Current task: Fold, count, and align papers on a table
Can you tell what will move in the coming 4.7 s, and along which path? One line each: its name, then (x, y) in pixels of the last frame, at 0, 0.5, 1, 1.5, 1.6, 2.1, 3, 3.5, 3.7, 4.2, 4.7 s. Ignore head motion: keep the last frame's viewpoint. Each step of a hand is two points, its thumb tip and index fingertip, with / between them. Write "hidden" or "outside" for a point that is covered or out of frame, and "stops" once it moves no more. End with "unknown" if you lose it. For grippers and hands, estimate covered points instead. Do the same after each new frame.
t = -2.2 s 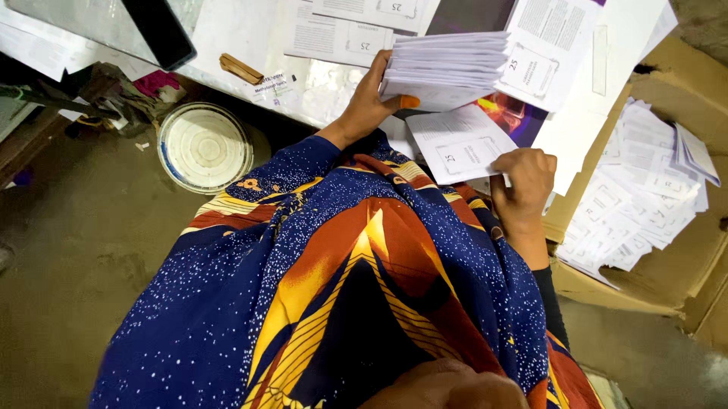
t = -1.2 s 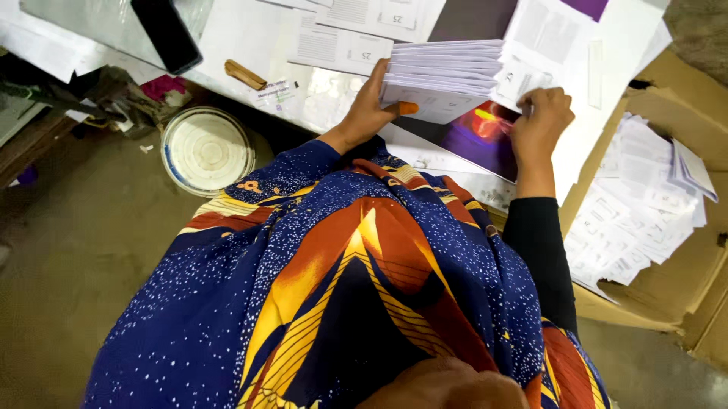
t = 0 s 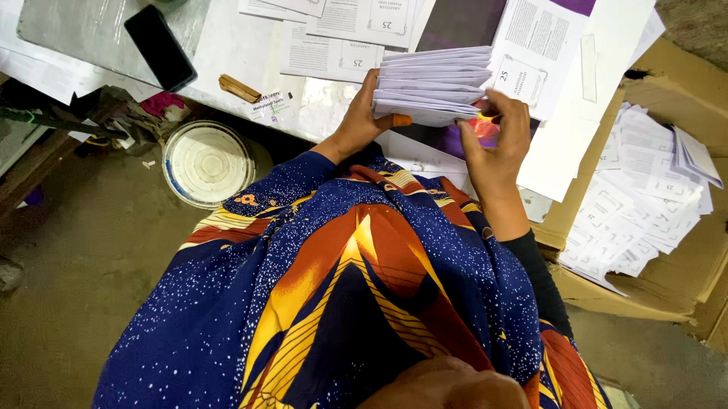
right hand: (462, 117)/(486, 94) (460, 148)/(458, 147) (462, 138)/(468, 129) (460, 129)/(466, 121) (462, 130)/(466, 120) (457, 127)/(471, 114) (519, 76)/(504, 56) (501, 84)/(491, 73) (477, 89)/(472, 78) (460, 78)/(465, 81) (470, 79)/(471, 74)

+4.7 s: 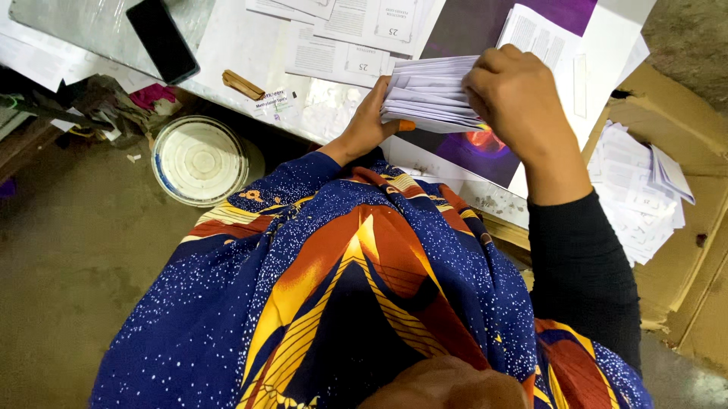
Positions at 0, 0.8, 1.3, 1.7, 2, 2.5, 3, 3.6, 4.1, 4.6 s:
thick stack of folded white printed sheets: (432, 92) (442, 98) (402, 111) (385, 81) stops
thin bunch of folded printed sheets: hidden (529, 48) (628, 54) (474, 128) (465, 138) (458, 117) (484, 102) (494, 97) (472, 105) (469, 102)
left hand: (415, 124)/(405, 84) (412, 123)/(403, 82) (387, 110)/(365, 86) (415, 86)/(420, 77) (442, 107)/(446, 100) (442, 104)/(444, 104) (456, 113)/(453, 121) (470, 101)/(460, 111) (440, 41)/(435, 37) (410, 69)/(416, 63)
right hand: (475, 89)/(477, 84) (625, 32)/(627, 32) (725, 69)/outside (548, 109)/(555, 102) (528, 116)/(534, 111) (516, 102)/(537, 90) (453, 134)/(517, 95) (465, 139)/(517, 98) (464, 138)/(495, 108) (477, 130)/(488, 122)

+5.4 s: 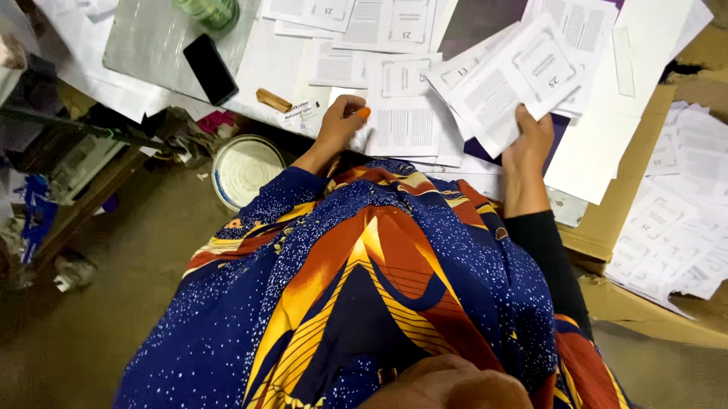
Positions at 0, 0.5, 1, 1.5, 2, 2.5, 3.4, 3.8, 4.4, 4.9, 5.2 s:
thick stack of folded white printed sheets: (409, 108) (409, 108) (409, 108) (409, 108) (432, 102) (434, 93) (443, 93) (447, 111) (448, 111) (443, 119) (445, 116)
thin bunch of folded printed sheets: (510, 85) (483, 101) (420, 110) (573, 88) (443, 95) (443, 85) hidden hidden hidden hidden hidden
left hand: (371, 109)/(365, 104) (412, 91)/(417, 81) (416, 105)/(438, 109) (365, 101)/(359, 109) (401, 104)/(382, 107) (408, 110)/(386, 103) (430, 135)/(405, 64) (433, 133)/(407, 98) (435, 149)/(408, 87) (430, 155)/(404, 78) (429, 150)/(405, 80)
right hand: (517, 104)/(528, 99) (520, 119)/(526, 103) (447, 122)/(451, 107) (557, 96)/(601, 72) (440, 129)/(476, 107) (437, 130)/(453, 115) (437, 134)/(525, 57) (435, 131)/(466, 102) (432, 140)/(457, 112) (434, 156)/(513, 91) (458, 167)/(522, 105)

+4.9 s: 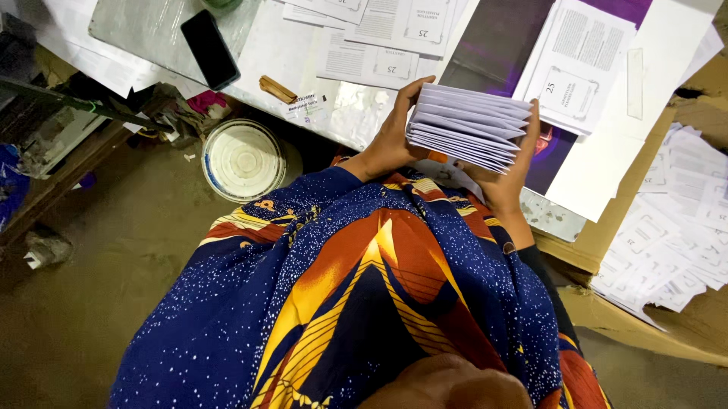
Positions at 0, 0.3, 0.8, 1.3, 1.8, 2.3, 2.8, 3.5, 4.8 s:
left hand: (449, 161)/(430, 79) (449, 156)/(430, 80) (448, 158)/(428, 81) (449, 156)/(430, 80) (450, 159)/(429, 79) (452, 145)/(431, 77) stops
right hand: (452, 162)/(542, 103) (479, 178)/(553, 120) (489, 175)/(521, 142) (493, 167)/(514, 149) (498, 170)/(527, 148) (502, 172)/(496, 169) (501, 176)/(491, 177) (500, 172)/(501, 164) (503, 166)/(505, 158)

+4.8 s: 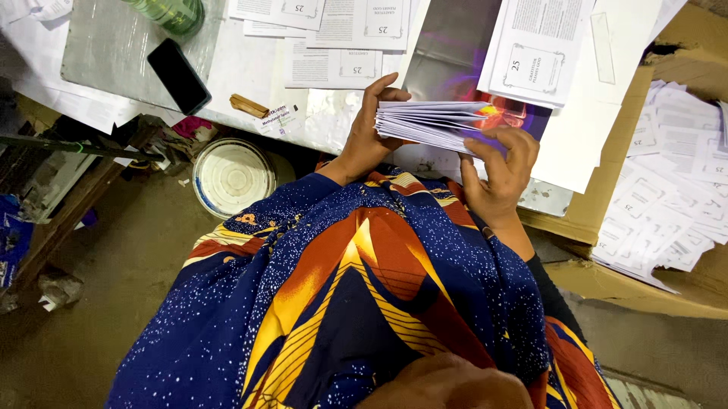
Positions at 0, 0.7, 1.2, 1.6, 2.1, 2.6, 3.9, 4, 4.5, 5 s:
thick stack of folded white printed sheets: (430, 123) (426, 130) (425, 126) (433, 118) (420, 113) (434, 113) (550, 37) (547, 38) (550, 33) (505, 71)
flat pile of folded white printed sheets: (537, 44) (537, 44) (537, 44) (537, 44) (537, 44) (537, 44) (552, 40) (549, 41) (552, 34) (508, 69)
left hand: (419, 139)/(393, 77) (407, 129)/(395, 80) (408, 123)/(396, 78) (412, 125)/(411, 98) (422, 127)/(404, 105) (425, 125)/(402, 83) (528, 51)/(491, 34) (524, 54)/(483, 53) (552, 45)/(515, 45) (517, 92)/(484, 71)
right hand: (469, 150)/(469, 142) (468, 154)/(466, 149) (462, 152)/(456, 156) (469, 154)/(470, 150) (432, 133)/(446, 111) (425, 135)/(443, 110) (557, 76)/(591, 62) (553, 81)/(581, 70) (547, 72)/(562, 73) (497, 104)/(524, 94)

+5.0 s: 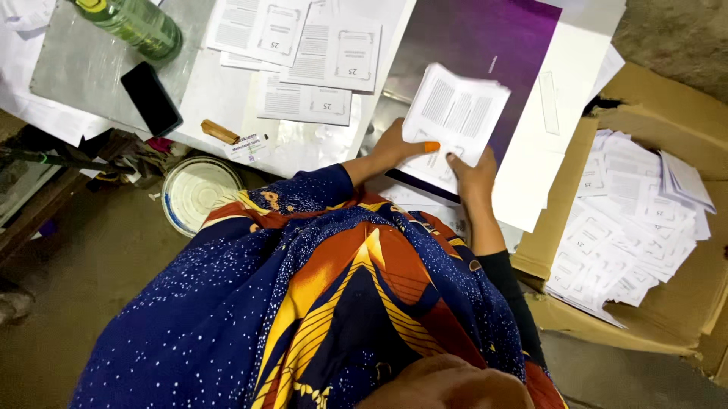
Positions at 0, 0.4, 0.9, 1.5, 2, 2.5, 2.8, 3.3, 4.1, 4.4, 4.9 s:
thick stack of folded white printed sheets: (453, 125) (457, 115) (469, 91) (460, 103) (458, 120) (450, 107) (436, 121) (426, 133) (430, 131) (467, 116) (465, 129)
flat pile of folded white printed sheets: (453, 125) (456, 113) (468, 90) (459, 101) (457, 116) (448, 104) (435, 118) (426, 129) (430, 128) (466, 114) (464, 127)
left hand: (458, 147)/(435, 123) (434, 156)/(420, 75) (450, 161)/(425, 71) (425, 158)/(413, 81) (430, 146)/(419, 105) (430, 159)/(405, 97) (403, 151)/(403, 92) (405, 155)/(405, 120) (406, 157)/(403, 113) (436, 149)/(431, 97) (430, 142)/(428, 108)
right hand: (447, 153)/(472, 145) (446, 142)/(498, 109) (450, 129)/(482, 104) (434, 153)/(457, 137) (434, 143)/(465, 129) (429, 155)/(465, 130) (466, 160)/(489, 143) (459, 165)/(464, 139) (452, 156)/(467, 137) (446, 147)/(489, 128) (443, 152)/(485, 136)

